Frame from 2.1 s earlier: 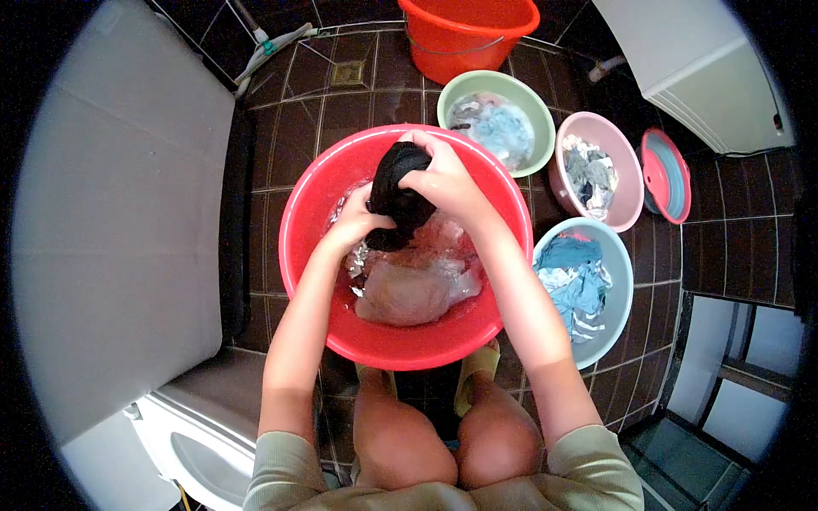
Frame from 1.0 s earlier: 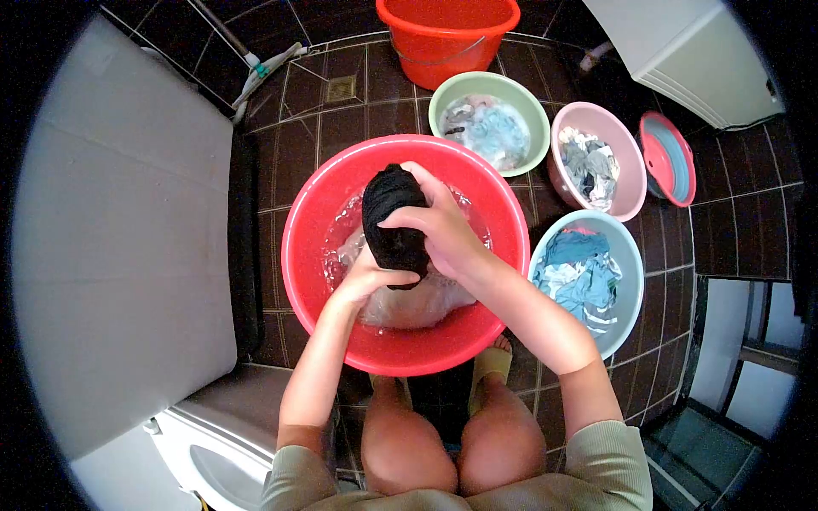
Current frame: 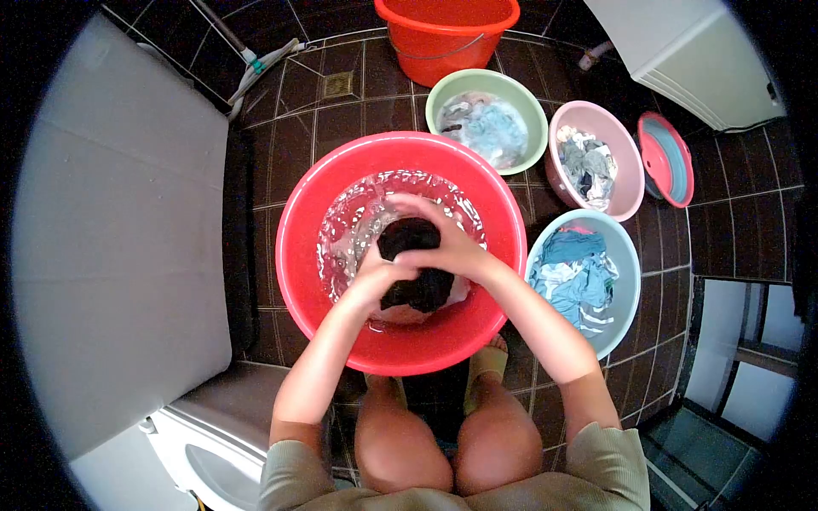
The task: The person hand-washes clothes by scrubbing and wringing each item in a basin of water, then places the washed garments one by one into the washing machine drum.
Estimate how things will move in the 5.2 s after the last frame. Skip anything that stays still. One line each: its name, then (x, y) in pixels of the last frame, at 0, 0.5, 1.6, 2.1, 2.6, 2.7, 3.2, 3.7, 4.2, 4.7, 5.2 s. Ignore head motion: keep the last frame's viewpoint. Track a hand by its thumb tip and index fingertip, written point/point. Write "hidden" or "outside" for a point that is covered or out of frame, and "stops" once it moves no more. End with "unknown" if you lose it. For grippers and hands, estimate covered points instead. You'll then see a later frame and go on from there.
black garment: (413, 262) (402, 249) (432, 253) (418, 314) (416, 320) (417, 319) (427, 253) (145, 173) hidden hidden hidden
left hand: (413, 270)/(409, 228) (370, 221)/(408, 230) (427, 264)/(430, 265) (439, 368)/(449, 362) (441, 371)/(442, 368) (440, 369)/(442, 365) (452, 310)/(453, 302) unknown
right hand: (399, 262)/(393, 200) (381, 260)/(394, 232) (429, 225)/(422, 232) (386, 291)/(401, 301) (389, 297)/(400, 308) (392, 294)/(401, 305) (406, 226)/(413, 242) (228, 78)/(236, 126) unknown

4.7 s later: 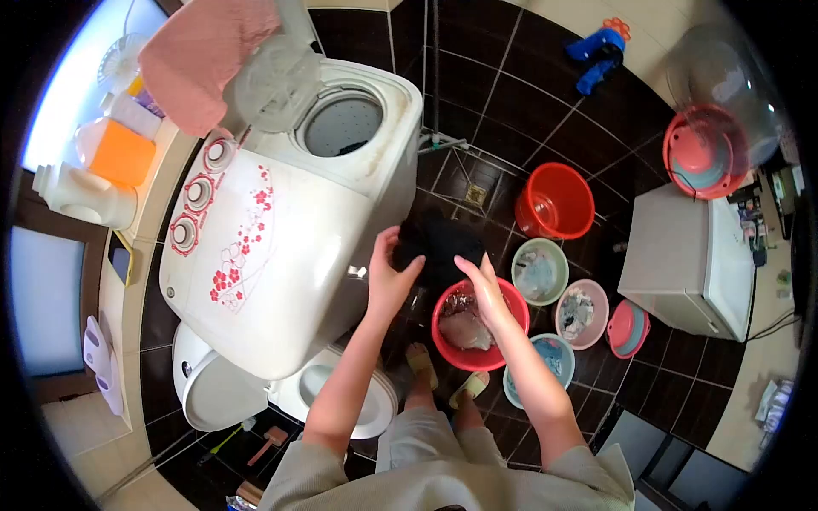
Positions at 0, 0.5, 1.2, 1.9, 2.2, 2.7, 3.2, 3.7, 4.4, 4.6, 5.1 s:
black garment: (437, 245) (329, 110) hidden hidden hidden hidden hidden hidden hidden hidden hidden
brown garment: (477, 312) (477, 312) (477, 312) (477, 312) (477, 312) (478, 310) (497, 319) (476, 319) (470, 315) (465, 319) (462, 317)
left hand: (421, 260)/(401, 230) (305, 132)/(281, 119) (423, 274)/(424, 258) (472, 335)/(475, 327) (470, 325)/(473, 316) (481, 323)/(484, 312) (483, 330)/(488, 316) (465, 329)/(469, 318) (470, 316)/(467, 311) (463, 316)/(461, 312) (471, 306)/(476, 308)
right hand: (459, 259)/(462, 239) (358, 110)/(379, 91) (473, 260)/(469, 247) (515, 332)/(512, 326) (493, 327)/(493, 320) (489, 308)/(488, 308) (522, 331)/(517, 329) (493, 334)/(494, 325) (481, 317)/(485, 314) (478, 321)/(481, 318) (472, 313)/(472, 315)

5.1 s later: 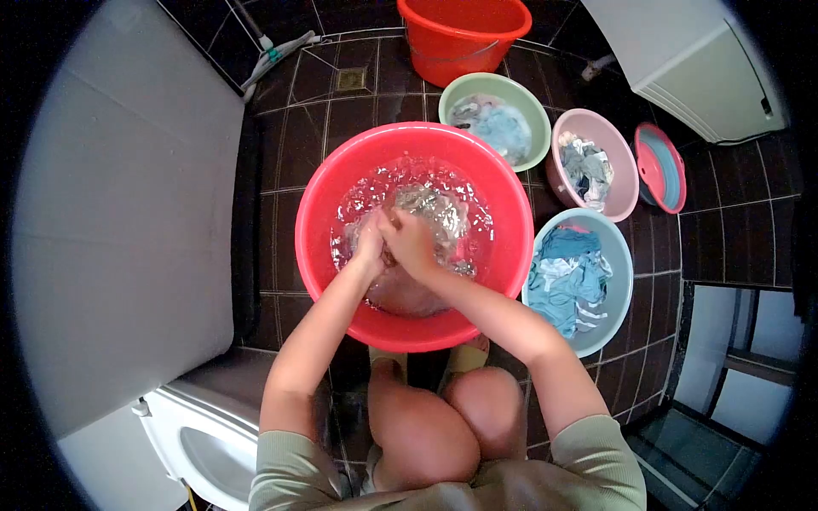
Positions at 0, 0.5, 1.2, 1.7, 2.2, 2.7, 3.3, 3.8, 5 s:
brown garment: (389, 245) (401, 240) (393, 246) (414, 242) (392, 241) (406, 228) (416, 210) (380, 217) (430, 258)
left hand: (377, 207)/(394, 208) (374, 249)/(368, 221) (382, 217)/(399, 221) (406, 233)/(390, 231) (380, 208)/(399, 214) (410, 258)/(391, 216) (414, 234)/(400, 205) (357, 195)/(380, 184) (425, 263)/(436, 238)
right hand: (381, 217)/(389, 223) (425, 235)/(421, 227) (384, 232)/(391, 225) (414, 230)/(424, 224) (378, 228)/(381, 225) (418, 232)/(406, 205) (415, 205)/(414, 186) (397, 233)/(396, 214) (437, 272)/(447, 269)

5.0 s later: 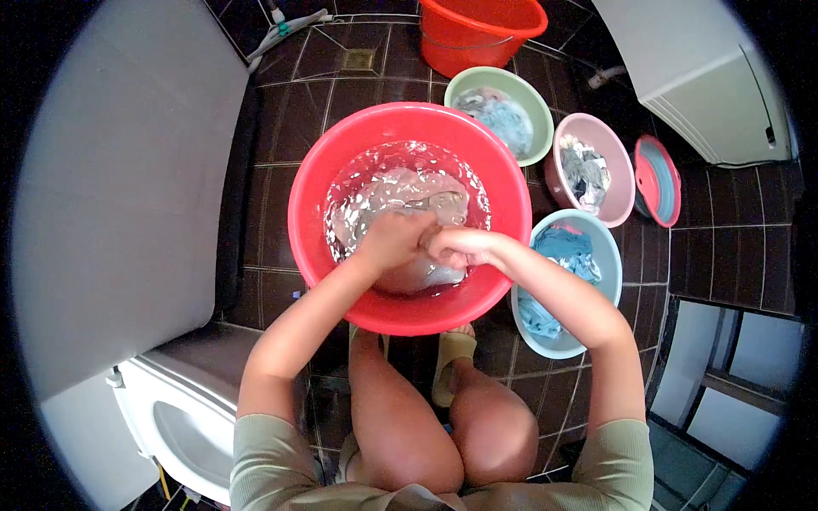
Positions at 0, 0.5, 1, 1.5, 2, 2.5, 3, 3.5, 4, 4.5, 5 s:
brown garment: (429, 238) (426, 228) (397, 255) (423, 246) (423, 259) (418, 274) (416, 220) (434, 197) (556, 139) hidden hidden
left hand: (421, 245)/(434, 220) (430, 235)/(423, 236) (431, 260)/(440, 279) (422, 252)/(421, 242) (420, 252)/(436, 241) (409, 271)/(418, 257) (438, 212)/(409, 220) (429, 202)/(435, 172) (508, 131)/(507, 96) unknown
right hand: (433, 255)/(443, 253) (444, 252)/(437, 208) (427, 248)/(397, 225) (422, 247)/(427, 249) (420, 276)/(439, 275) (417, 290)/(409, 280) (429, 205)/(403, 189) (440, 209)/(444, 209) (592, 227)/(672, 194) unknown

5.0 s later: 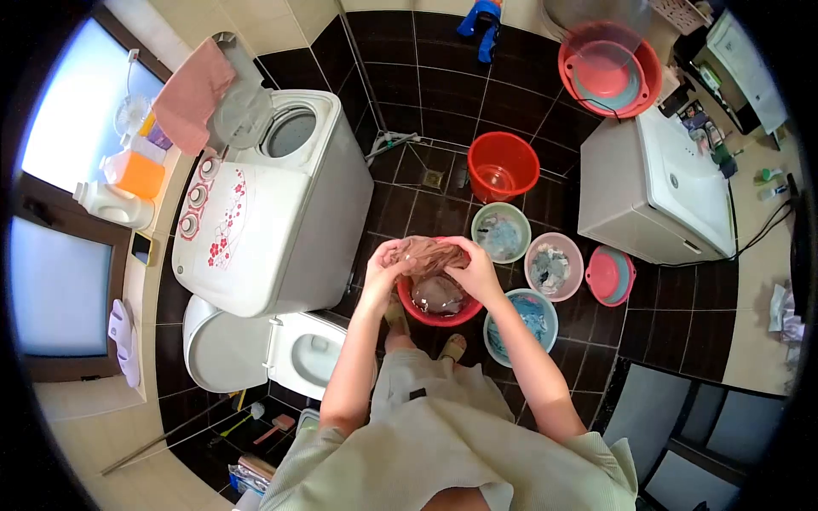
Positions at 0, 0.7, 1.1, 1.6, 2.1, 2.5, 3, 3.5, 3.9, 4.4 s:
brown garment: (427, 255) (293, 145) (258, 127) hidden hidden hidden hidden hidden hidden hidden
left hand: (413, 260)/(408, 243) (282, 149)/(275, 146) (261, 153)/(251, 143) (306, 197)/(306, 188) (405, 285)/(408, 274) (423, 302)/(425, 295) (435, 276)/(435, 268) (439, 280)/(440, 267) (427, 269)/(429, 265) (429, 292)/(434, 275)
right hand: (447, 268)/(444, 245) (306, 145)/(302, 132) (289, 142)/(290, 129) (356, 185)/(352, 174) (467, 275)/(464, 266) (459, 296)/(457, 291) (454, 272)/(455, 261) (447, 267)/(447, 264) (462, 273)/(457, 270) (467, 286)/(464, 279)

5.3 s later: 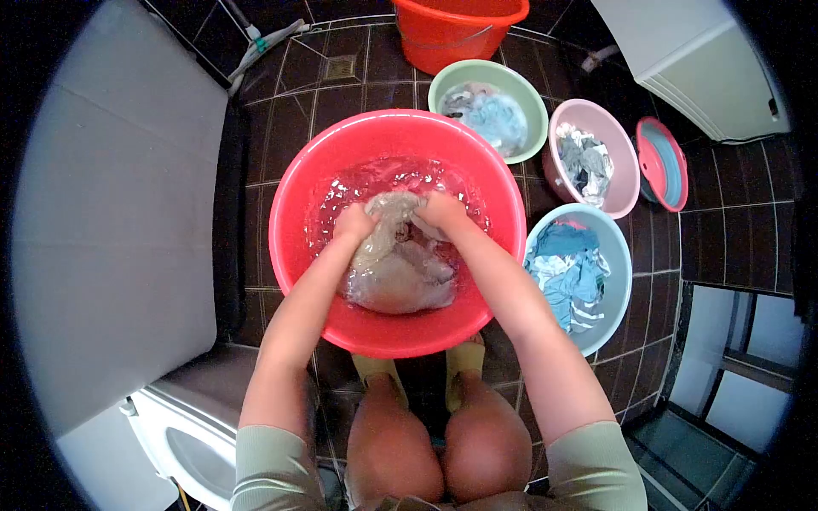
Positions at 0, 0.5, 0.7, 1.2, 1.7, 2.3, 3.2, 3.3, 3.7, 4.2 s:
beige garment: (396, 212) (383, 203) (377, 195) (395, 208) (390, 175) (404, 192) (385, 191) (378, 192) (390, 192) (384, 199)
left hand: (379, 213)/(369, 215) (362, 180)/(376, 177) (366, 178)/(385, 183) (381, 219)/(368, 203) (356, 166)/(372, 165) (386, 186)/(401, 192) (355, 169)/(383, 167) (357, 175)/(384, 174) (374, 170)/(378, 169) (351, 203)/(352, 197)
right hand: (419, 208)/(424, 203) (375, 185)/(375, 177) (365, 194)/(372, 195) (408, 204)/(423, 197) (413, 151)/(398, 156) (420, 153)/(429, 164) (374, 173)/(376, 166) (367, 178)/(375, 171) (408, 162)/(426, 157) (395, 205)/(401, 190)

